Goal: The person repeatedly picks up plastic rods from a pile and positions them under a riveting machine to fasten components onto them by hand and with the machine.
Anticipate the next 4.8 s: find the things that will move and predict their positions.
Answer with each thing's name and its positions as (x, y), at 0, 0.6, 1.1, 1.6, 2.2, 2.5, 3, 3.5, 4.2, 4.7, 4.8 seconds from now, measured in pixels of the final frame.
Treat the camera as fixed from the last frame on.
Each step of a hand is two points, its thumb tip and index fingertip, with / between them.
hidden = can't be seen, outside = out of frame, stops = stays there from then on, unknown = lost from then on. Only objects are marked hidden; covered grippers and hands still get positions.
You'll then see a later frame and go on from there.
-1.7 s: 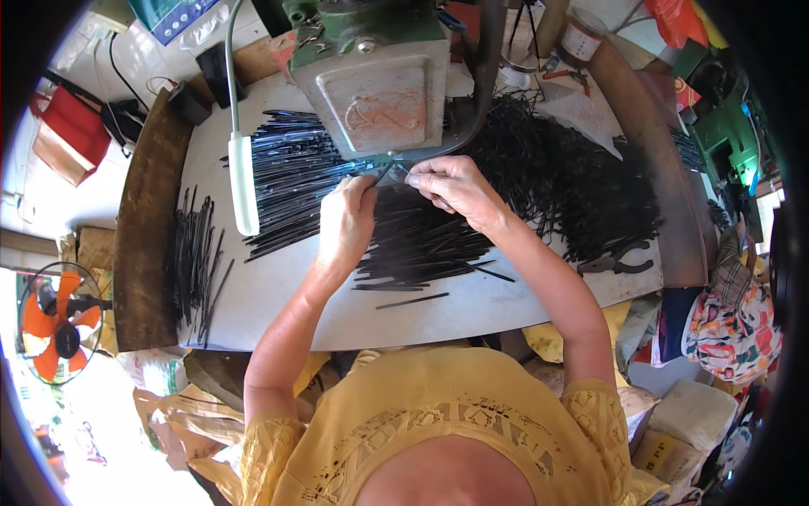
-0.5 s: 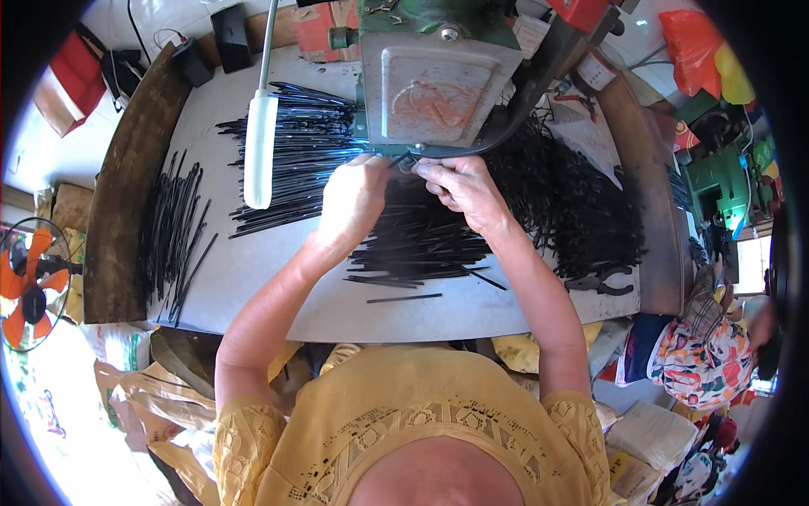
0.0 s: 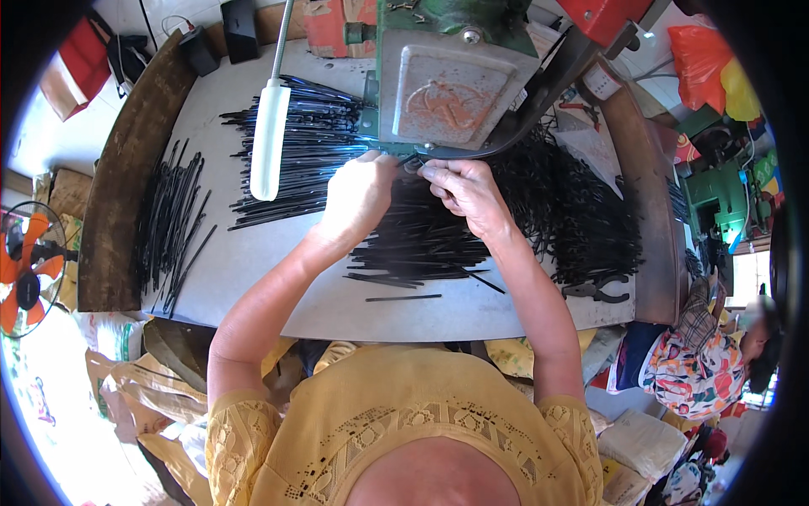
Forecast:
black channel rod: (404, 159) (452, 193) (463, 163) (448, 160) (454, 159) (443, 202) (440, 180) (421, 157) (429, 178) (435, 193) (423, 228)
long black rib: hidden hidden (351, 187) (358, 189) (348, 197) (369, 218) (363, 186) (358, 157) (388, 170) (409, 180) (404, 204)
left hand: (391, 172)/(393, 163) (317, 213)/(318, 209) (356, 188)/(364, 174) (385, 180)/(391, 163) (371, 188)/(385, 162) (376, 216)/(372, 228) (409, 232)/(403, 226) (385, 150)/(393, 163) (377, 151)/(387, 161) (383, 158)/(388, 166) (387, 171)/(391, 171)

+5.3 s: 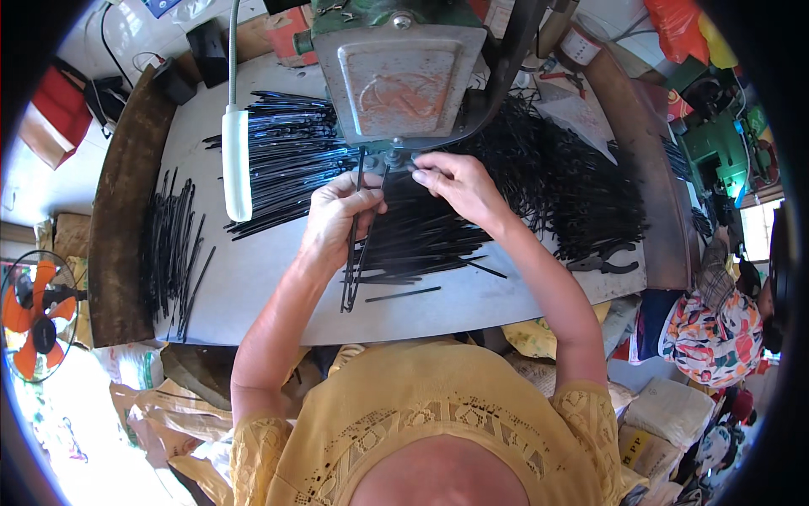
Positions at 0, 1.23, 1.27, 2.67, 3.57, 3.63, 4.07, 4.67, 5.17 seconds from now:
black channel rod: (362, 253) (362, 249) (363, 249) (290, 259) hidden hidden hidden hidden hidden
long black rib: (354, 228) (355, 225) (357, 225) (293, 232) hidden hidden hidden hidden hidden
thin black rod: (453, 199) (442, 232) (441, 234) (295, 244) hidden hidden hidden hidden hidden
black channel rod: hidden hidden hidden hidden hidden hidden (374, 184) (345, 197) (361, 174)
short black link rod: hidden hidden hidden hidden hidden hidden hidden (474, 168) (468, 151)
left hand: (377, 192)/(379, 182) (376, 194)/(372, 199) (377, 193)/(373, 199) (318, 200)/(308, 196) (413, 215)/(409, 212) (408, 217)/(406, 212) (366, 198)/(366, 189) (359, 195)/(359, 191) (363, 184)/(363, 171)
right hand: (417, 174)/(418, 170) (406, 169)/(405, 181) (406, 169)/(405, 181) (485, 165)/(483, 164) (452, 169)/(451, 163) (455, 169)/(452, 163) (459, 174)/(451, 166) (469, 171)/(476, 167) (458, 158)/(456, 157)

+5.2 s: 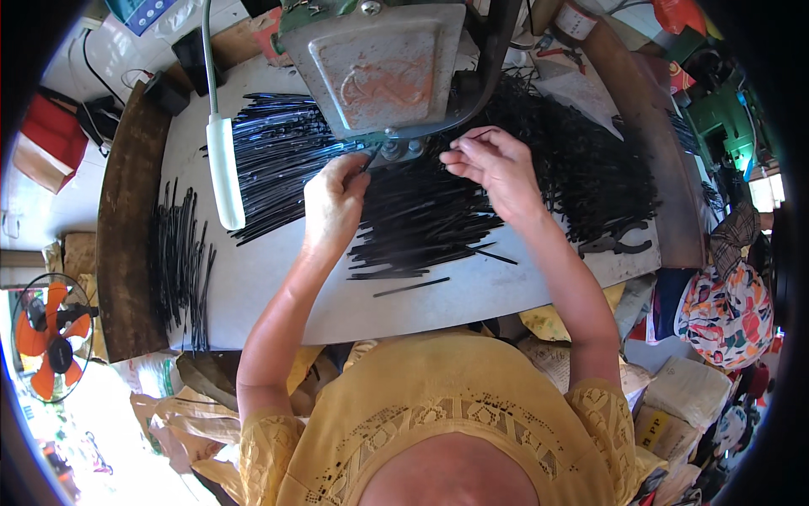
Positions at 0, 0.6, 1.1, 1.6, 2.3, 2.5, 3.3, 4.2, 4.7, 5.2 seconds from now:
black channel rod: (364, 167) (374, 159) (379, 155) (414, 196) (461, 195) (452, 192) hidden (382, 185) (412, 196) (417, 138)
short black link rod: (473, 137) (422, 138) (423, 137) (420, 144) (463, 163) (438, 167) hidden hidden hidden hidden
long black rib: hidden hidden hidden hidden hidden (275, 229) (343, 190) (368, 230) (380, 236) (367, 146)
left hand: (367, 176)/(366, 163) (378, 168)/(376, 156) (376, 161)/(377, 149) (396, 163)/(393, 167) (313, 212)/(316, 208) (296, 213)/(298, 207) (359, 176)/(366, 156) (377, 213)/(375, 227) (388, 220)/(390, 242) (379, 164)/(391, 177)
right hand: (462, 144)/(461, 143) (433, 130)/(431, 131) (430, 129)/(430, 130) (435, 145)/(432, 145) (455, 171)/(452, 185) (440, 167)/(444, 185) unknown

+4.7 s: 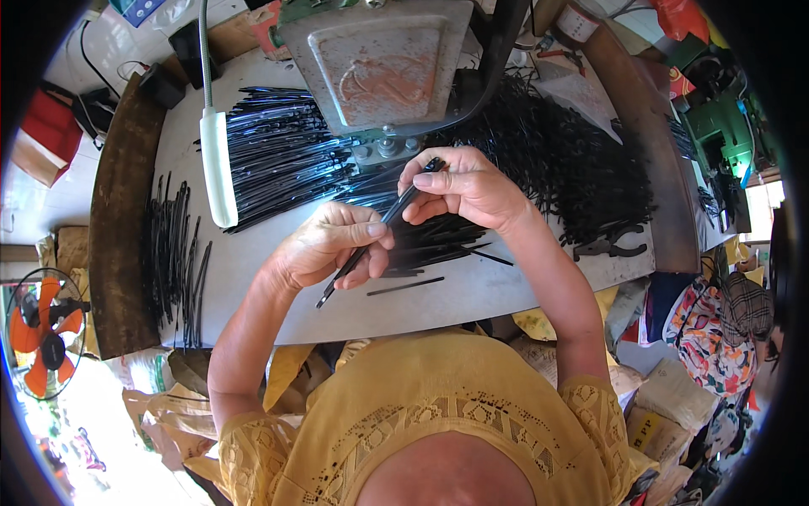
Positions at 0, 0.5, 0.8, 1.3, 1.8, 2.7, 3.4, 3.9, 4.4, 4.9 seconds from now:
black channel rod: (407, 196) (414, 136) (401, 137) (404, 174) (406, 212) (358, 249) (363, 246) (363, 246) (364, 245) (372, 240)
long black rib: (374, 235) (363, 143) (345, 141) (363, 163) (381, 185) (349, 223) (354, 221) (356, 220) (357, 219) (365, 214)
thin black rod: hidden hidden hidden hidden hidden (461, 212) (460, 209) (458, 213) (437, 230) (418, 231)
left hand: (383, 220)/(384, 242) (375, 163)/(386, 175) (354, 139)/(365, 147) (350, 142)/(363, 146) (355, 161)/(364, 159) (371, 183)/(373, 162) (374, 180)/(377, 159) unknown
right hand: (422, 177)/(410, 181) (451, 124)/(438, 126) (446, 122)/(433, 125) (457, 133)/(447, 133) (571, 180)/(571, 172) (403, 149)/(399, 157) (403, 148)/(399, 158) (400, 149)/(396, 157) (403, 158)/(404, 170) (395, 152)/(395, 165)

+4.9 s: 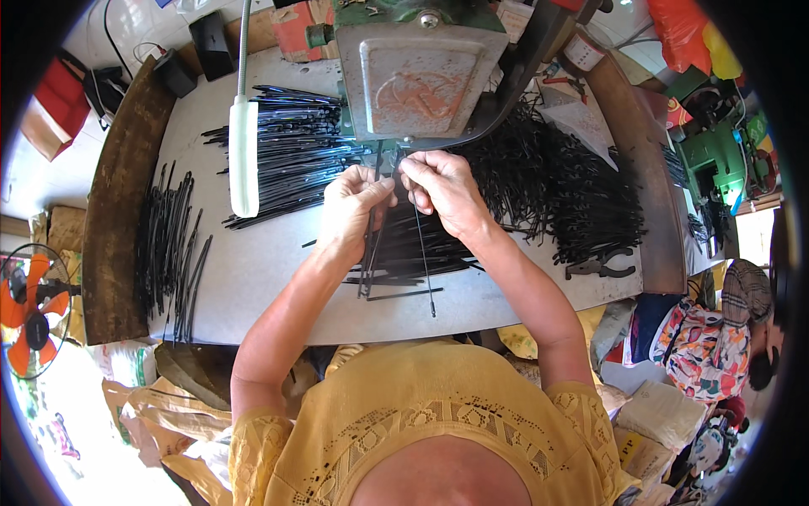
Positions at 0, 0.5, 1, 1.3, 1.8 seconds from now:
black channel rod: (375, 247) (376, 246) (371, 243) (372, 245) (353, 242)
long black rib: (370, 220) (371, 219) (368, 217) (368, 217) (351, 216)
thin black rod: (421, 240) (413, 236) (408, 235) (403, 235) (379, 233)
left hand: (390, 179)/(380, 184) (391, 178)/(381, 181) (391, 175)/(381, 176) (387, 176)/(375, 172) (374, 176)/(361, 171)
right hand: (405, 163)/(404, 176) (403, 161)/(401, 174) (402, 159)/(402, 173) (399, 162)/(397, 174) (499, 186)/(504, 188)

